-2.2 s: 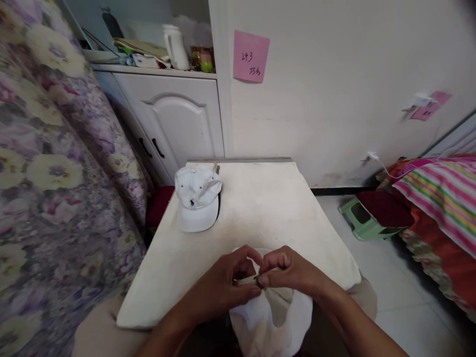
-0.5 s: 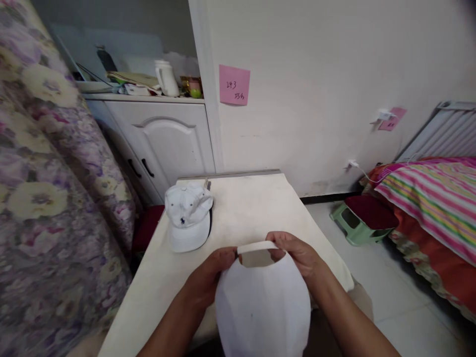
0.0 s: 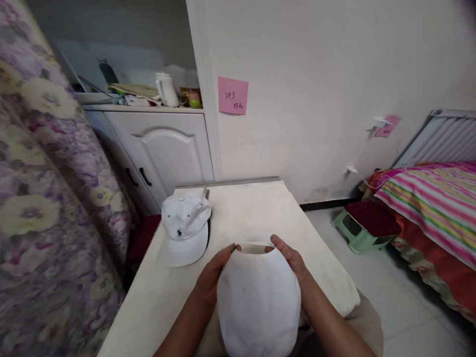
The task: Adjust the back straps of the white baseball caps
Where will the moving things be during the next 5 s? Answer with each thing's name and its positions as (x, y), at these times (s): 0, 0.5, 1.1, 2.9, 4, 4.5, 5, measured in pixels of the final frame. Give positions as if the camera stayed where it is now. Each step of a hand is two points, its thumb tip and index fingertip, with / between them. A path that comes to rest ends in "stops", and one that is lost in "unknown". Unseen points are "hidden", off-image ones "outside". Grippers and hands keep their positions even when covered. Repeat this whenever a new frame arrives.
white cap with black CK logo: (259, 300) (253, 276) (254, 283) (267, 288) (281, 192) (279, 195) (278, 198)
left hand: (237, 251)/(241, 249) (230, 243)/(234, 233) (228, 260)/(229, 256) (227, 264)/(237, 262) unknown
right hand: (280, 248)/(272, 243) (279, 244)/(267, 236) (276, 255)/(264, 257) (298, 323)/(286, 303) (290, 209)/(292, 205) (293, 207)/(292, 207) unknown

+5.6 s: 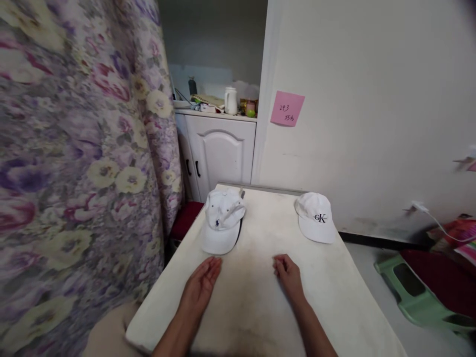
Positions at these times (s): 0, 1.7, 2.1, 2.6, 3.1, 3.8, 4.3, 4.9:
bluish-white cap with small dark emblem: (222, 219) hidden (278, 255) (278, 311) (294, 328) (290, 336) outside outside
right hand: (276, 260)/(274, 260) (292, 250)/(280, 251) (323, 241)/(311, 237) (316, 288)/(312, 282) (325, 306)/(322, 298) (343, 330)/(334, 324) outside outside

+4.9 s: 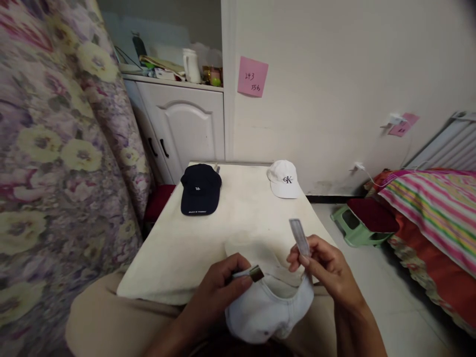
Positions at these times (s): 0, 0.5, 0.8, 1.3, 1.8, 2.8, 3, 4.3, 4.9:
bluish-white cap with small dark emblem: (266, 297) (262, 301) (255, 298) (247, 290) (245, 294) (247, 296) (248, 296) stops
left hand: (254, 278)/(247, 284) (250, 284)/(249, 281) (244, 276)/(241, 275) (238, 266)/(231, 267) (240, 267)/(235, 269) (241, 268)/(234, 270) (242, 268)/(235, 271) (246, 272)/(238, 275) (249, 266)/(240, 275)
right hand: (299, 257)/(295, 259) (289, 245)/(286, 249) (271, 251)/(272, 259) (255, 251)/(256, 257) (246, 256)/(251, 265) (247, 260)/(251, 268) (248, 262)/(252, 269) (251, 266)/(252, 270) (250, 266)/(251, 270)

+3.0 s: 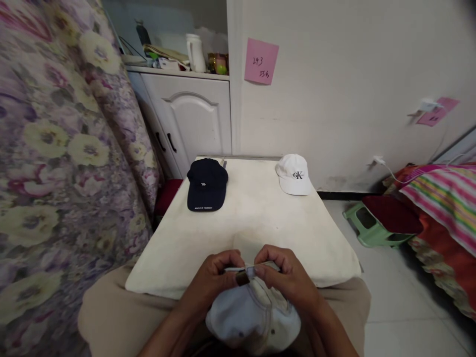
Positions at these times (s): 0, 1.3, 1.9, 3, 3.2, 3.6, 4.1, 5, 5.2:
left hand: (247, 275)/(240, 276) (252, 279)/(243, 280) (254, 272)/(245, 280) (255, 279)/(245, 286) (259, 282)/(247, 290) (242, 259)/(245, 291) (257, 287)/(249, 296) (245, 269)/(250, 290) (247, 274)/(250, 291)
right hand: (254, 268)/(258, 275) (257, 273)/(258, 276) (256, 273)/(257, 276) (260, 279)/(260, 286) (260, 283)/(265, 289) (263, 285)/(267, 291) (268, 285)/(270, 294) (269, 289)/(275, 295) (269, 291)/(274, 296)

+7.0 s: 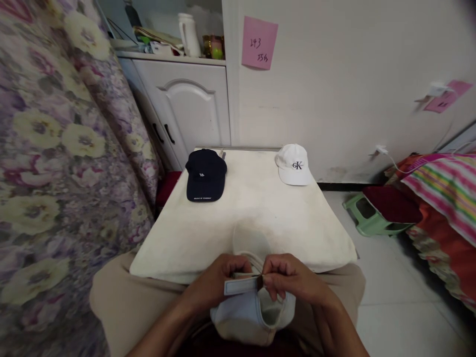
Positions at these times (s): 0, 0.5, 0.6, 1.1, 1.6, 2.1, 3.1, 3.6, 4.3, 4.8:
bluish-white cap with small dark emblem: (253, 297) (255, 298) (255, 298) (257, 301) (260, 294) (263, 301) (265, 301) (260, 298) (264, 292) (264, 291)
left hand: (259, 286)/(246, 288) (245, 254)/(249, 286) (245, 254)/(249, 284) (253, 262)/(249, 288) (253, 286)/(249, 284) (264, 284)/(252, 293) (269, 282)/(263, 276) (259, 272)/(257, 268) (254, 276)/(259, 259) (257, 272)/(261, 262)
right hand: (263, 280)/(268, 286) (261, 286)/(259, 289) (261, 285)/(259, 289) (258, 282)/(263, 285) (275, 270)/(274, 281) (270, 272)/(272, 279) (270, 276)/(263, 260) (258, 285)/(261, 267) (269, 270)/(272, 263) (267, 264)/(270, 267)

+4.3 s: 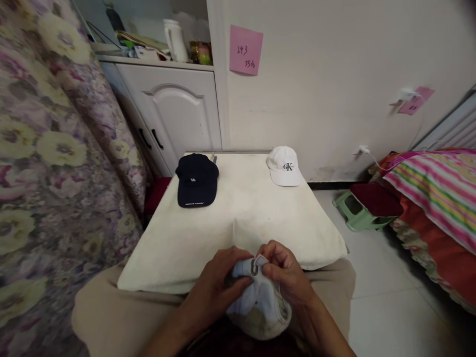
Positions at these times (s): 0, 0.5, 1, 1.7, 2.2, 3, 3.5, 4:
left hand: (250, 279)/(254, 262) (253, 275)/(256, 264) (258, 285)/(251, 255) (238, 266)/(246, 251) (249, 274)/(250, 259) (250, 277)/(251, 266) stops
right hand: (264, 271)/(266, 265) (262, 266)/(265, 268) (264, 251)/(268, 261) (263, 252)/(265, 259) (261, 251)/(263, 261) (255, 261)/(255, 263) (261, 264)/(259, 263) (261, 268)/(258, 268)

